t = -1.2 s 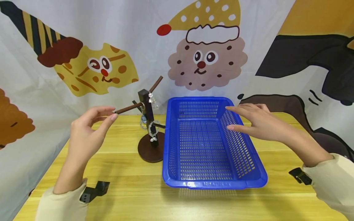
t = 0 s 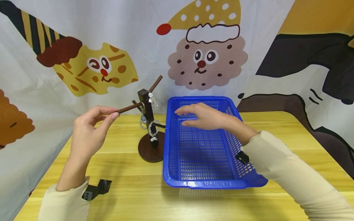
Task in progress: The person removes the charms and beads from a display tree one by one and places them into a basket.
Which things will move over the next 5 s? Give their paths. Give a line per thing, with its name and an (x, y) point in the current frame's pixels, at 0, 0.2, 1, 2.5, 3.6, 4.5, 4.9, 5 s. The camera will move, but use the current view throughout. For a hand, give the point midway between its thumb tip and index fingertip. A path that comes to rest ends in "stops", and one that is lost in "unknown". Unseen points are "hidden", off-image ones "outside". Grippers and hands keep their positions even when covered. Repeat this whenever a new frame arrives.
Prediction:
pale bead bracelet with small charms: (153, 131) (153, 131) (154, 132) (176, 124) (194, 130) (186, 141) stops
right hand: (180, 119) (171, 122) (161, 125) (181, 117) (198, 123) (183, 123) (168, 126) (166, 127)

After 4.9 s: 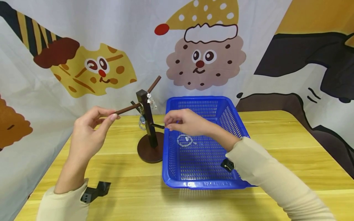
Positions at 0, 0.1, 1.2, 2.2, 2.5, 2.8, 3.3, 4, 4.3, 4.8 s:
clear bead bracelet with white flower: (152, 101) (152, 101) (152, 101) (152, 101) (152, 101) (152, 101) (152, 101) (152, 101) (152, 109) (154, 107)
left hand: (116, 115) (116, 115) (114, 107) (117, 98) stops
right hand: (166, 126) (164, 127) (159, 134) (150, 140) (151, 140) (155, 136) (162, 117) (156, 115) stops

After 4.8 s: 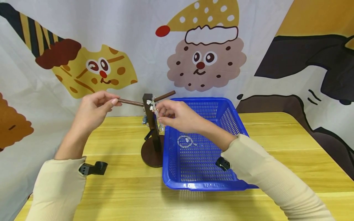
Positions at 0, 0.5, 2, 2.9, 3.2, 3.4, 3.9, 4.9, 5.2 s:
clear bead bracelet with white flower: (154, 108) (156, 107) (181, 93) (191, 118) (189, 126) (189, 129) (184, 144) stops
right hand: (157, 116) (160, 114) (187, 93) (194, 117) (193, 126) (193, 129) (192, 120) (174, 95) (175, 95)

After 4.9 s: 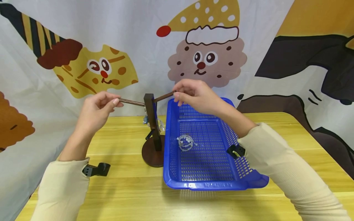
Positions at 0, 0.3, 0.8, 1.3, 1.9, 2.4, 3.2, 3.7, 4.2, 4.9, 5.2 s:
left hand: (120, 99) (120, 99) (124, 110) (149, 139) (149, 140) (146, 139) (134, 131) (132, 121) (134, 118) stops
right hand: (175, 95) (176, 95) (176, 96) (176, 96) (177, 96) (174, 97) (163, 107) (150, 115) (140, 117) (150, 119) (160, 128)

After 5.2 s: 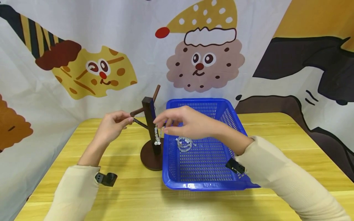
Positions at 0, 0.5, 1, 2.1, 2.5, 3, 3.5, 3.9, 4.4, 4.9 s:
clear bead bracelet with silver bow: (157, 136) (157, 136) (157, 136) (159, 138) (161, 137) (169, 134) (175, 126) (183, 118) (190, 123) (191, 131)
right hand: (159, 129) (172, 144) (166, 141) (160, 146) (162, 146) (172, 143) (180, 133) (188, 125) (195, 126) (196, 133)

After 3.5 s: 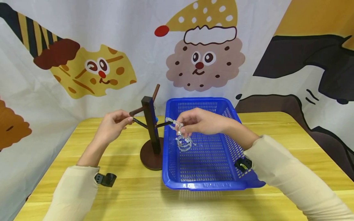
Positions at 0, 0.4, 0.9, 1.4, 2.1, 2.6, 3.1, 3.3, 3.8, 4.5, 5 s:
clear bead bracelet with silver bow: (174, 125) (183, 118) (190, 122) (191, 130) (188, 144) stops
right hand: (180, 132) (188, 124) (195, 126) (196, 133) (193, 131) (184, 125) (174, 121) (172, 123) stops

